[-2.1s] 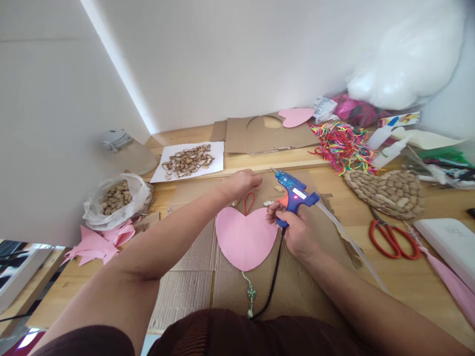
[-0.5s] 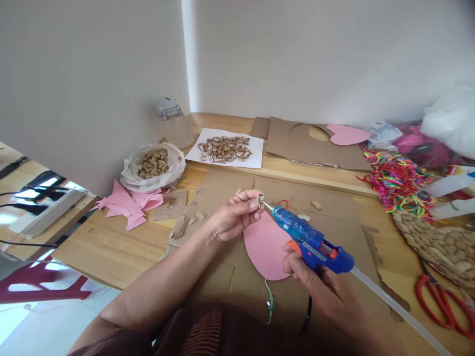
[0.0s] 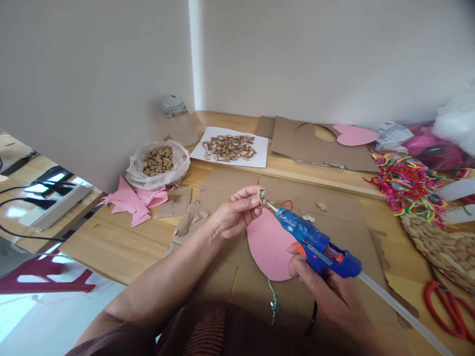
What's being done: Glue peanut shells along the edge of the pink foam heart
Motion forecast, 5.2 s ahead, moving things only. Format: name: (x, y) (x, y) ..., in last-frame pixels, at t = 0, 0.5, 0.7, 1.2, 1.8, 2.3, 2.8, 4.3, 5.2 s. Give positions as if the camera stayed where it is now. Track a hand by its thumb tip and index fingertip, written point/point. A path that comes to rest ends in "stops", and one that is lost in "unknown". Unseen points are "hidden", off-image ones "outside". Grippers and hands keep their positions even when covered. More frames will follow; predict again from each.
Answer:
blue hot glue gun: (315, 245) (318, 242) (310, 240) (312, 244) (311, 249) (308, 250) (310, 249) (329, 233) (333, 224)
tan peanut shell half: (263, 197) (267, 200) (263, 196) (263, 197) (264, 197) (263, 198) (263, 197) (256, 191) (273, 202)
left hand: (261, 201)/(259, 194) (266, 205)/(265, 197) (263, 202)/(260, 195) (263, 202)/(259, 196) (264, 203)/(260, 196) (263, 203)/(260, 195) (263, 203)/(259, 196) (257, 198)/(253, 189) (274, 209)/(266, 198)
right hand: (296, 261)/(292, 250) (297, 258)/(291, 255) (293, 258)/(290, 247) (294, 257)/(288, 243) (292, 260)/(287, 249) (294, 261)/(288, 254) (294, 260)/(289, 252) (305, 245)/(301, 240) (318, 228)/(306, 227)

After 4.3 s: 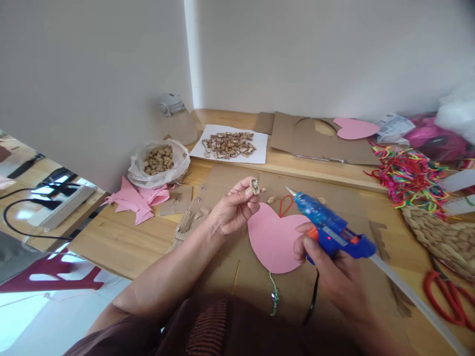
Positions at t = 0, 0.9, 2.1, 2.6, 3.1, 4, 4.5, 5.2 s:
blue hot glue gun: (328, 225) (332, 216) (338, 218) (334, 219) (359, 213) (330, 211) (319, 212) (319, 214)
tan peanut shell half: (255, 186) (272, 196) (271, 197) (276, 201) (263, 193) hidden hidden hidden
left hand: (256, 193)/(252, 185) (273, 203)/(265, 193) (270, 202)/(264, 192) (276, 207)/(270, 197) (263, 199)/(257, 190) (255, 206)/(261, 205) stops
right hand: (305, 238)/(300, 233) (316, 220)/(305, 220) (320, 222)/(309, 223) (311, 228)/(306, 222) (334, 224)/(328, 219) (323, 214)/(308, 215) (313, 219)/(301, 219) (312, 220)/(300, 221)

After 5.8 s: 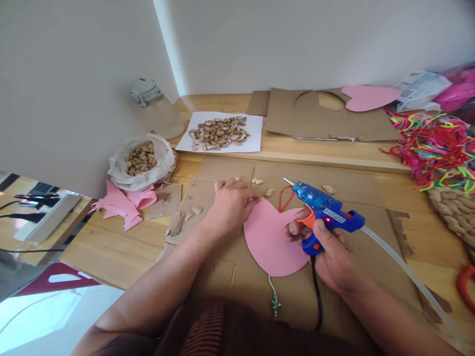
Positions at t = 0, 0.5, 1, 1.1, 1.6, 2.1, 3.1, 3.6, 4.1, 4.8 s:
blue hot glue gun: (324, 209) (323, 209) (323, 209) (323, 208) (320, 209) (317, 210) stops
left hand: (254, 200)/(260, 201) (253, 200)/(258, 197) (255, 198)/(258, 200) (254, 199)/(259, 200) (252, 200)/(256, 203) (253, 201)/(257, 204) (251, 199)/(253, 198) (255, 199)/(259, 201) (249, 193)/(256, 189) (252, 200)/(268, 195)
right hand: (313, 218)/(301, 219) (313, 218)/(300, 218) (311, 219)/(299, 219) (311, 218)/(300, 219) (309, 221)/(297, 220) (306, 222)/(294, 222) stops

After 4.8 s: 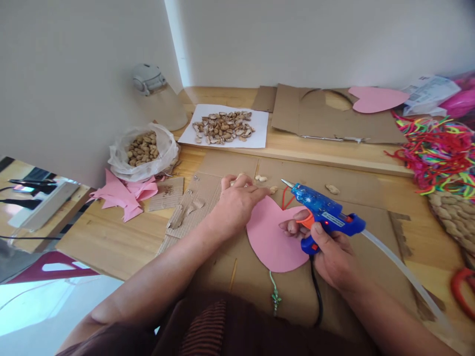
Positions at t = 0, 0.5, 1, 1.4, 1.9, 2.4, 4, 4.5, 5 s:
blue hot glue gun: (321, 212) (393, 234) (363, 266) (295, 283) (234, 293) (182, 242) (158, 248) (170, 241) (165, 243)
pink foam heart with red loop and green tassel: (277, 237) (277, 237) (270, 253) (256, 242) (247, 239) (268, 256) stops
left hand: (256, 196)/(273, 192) (251, 195)/(268, 192) (272, 256)/(263, 247) (209, 239)/(213, 239) (187, 263)/(194, 260) (90, 231)/(93, 244) (113, 242)/(96, 248) (110, 246)/(84, 255) (109, 246)/(94, 250)
right hand: (312, 222)/(301, 223) (389, 246)/(349, 235) (364, 270)/(327, 269) (292, 288)/(264, 280) (227, 300)/(215, 288) (143, 260)/(180, 235) (123, 282)/(146, 256) (137, 271)/(159, 248) (128, 276)/(156, 250)

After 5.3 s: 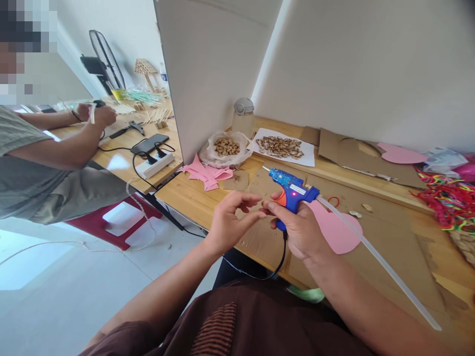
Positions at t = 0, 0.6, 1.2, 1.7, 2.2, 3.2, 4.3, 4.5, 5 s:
blue hot glue gun: (292, 189) (321, 198) (393, 220) (400, 221) (446, 215) (403, 210) (400, 214) (387, 215) (375, 216)
pale peanut shell half: (307, 201) (307, 201) (307, 201) (307, 201) (307, 201) (307, 201) (308, 199) (307, 200) (293, 189)
left hand: (266, 214)/(260, 200) (231, 180)/(231, 190) (210, 167)/(205, 169) (211, 169)/(207, 153) (210, 168)/(211, 156) (199, 149)/(200, 143) (302, 199)/(301, 197) (307, 206)/(304, 197) (288, 188)/(296, 183)
right hand: (267, 201)/(273, 198) (297, 205)/(298, 203) (356, 225)/(359, 223) (364, 225)/(361, 222) (409, 219)/(409, 220) (366, 219)/(374, 218) (374, 214)/(368, 216) (363, 215)/(358, 217) (353, 216)/(349, 220)

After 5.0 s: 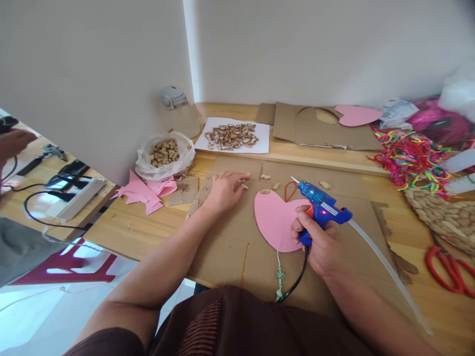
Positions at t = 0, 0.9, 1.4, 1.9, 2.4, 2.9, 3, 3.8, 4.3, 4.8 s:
blue hot glue gun: (321, 205) (313, 205) (311, 206) (315, 205) (314, 209) (311, 208) (312, 207) (317, 207) (315, 206) (289, 260)
pale peanut shell half: (244, 186) (244, 181) (243, 179) (252, 176) (261, 180) (248, 180) (247, 178) (237, 180) (231, 182) (231, 182)
beige peanut shell half: (265, 177) (265, 177) (265, 177) (265, 177) (265, 177) (265, 177) (265, 177) (265, 178) (252, 211) (222, 237)
left hand: (240, 186)/(248, 178) (246, 188)/(250, 187) (231, 177)/(238, 177) (252, 177)/(249, 175) (259, 184)/(261, 182) (245, 183)/(246, 179) (243, 179)/(244, 176) (264, 180)/(265, 179) (252, 218)/(256, 210) (217, 240)/(225, 226)
right hand: (298, 211)/(299, 212) (295, 211)/(293, 211) (293, 212)/(292, 212) (297, 210)/(294, 211) (295, 216)/(293, 214) (294, 215)/(293, 214) (293, 215)/(293, 214) (299, 213)/(297, 212) (293, 211)/(293, 211) (273, 281)/(266, 270)

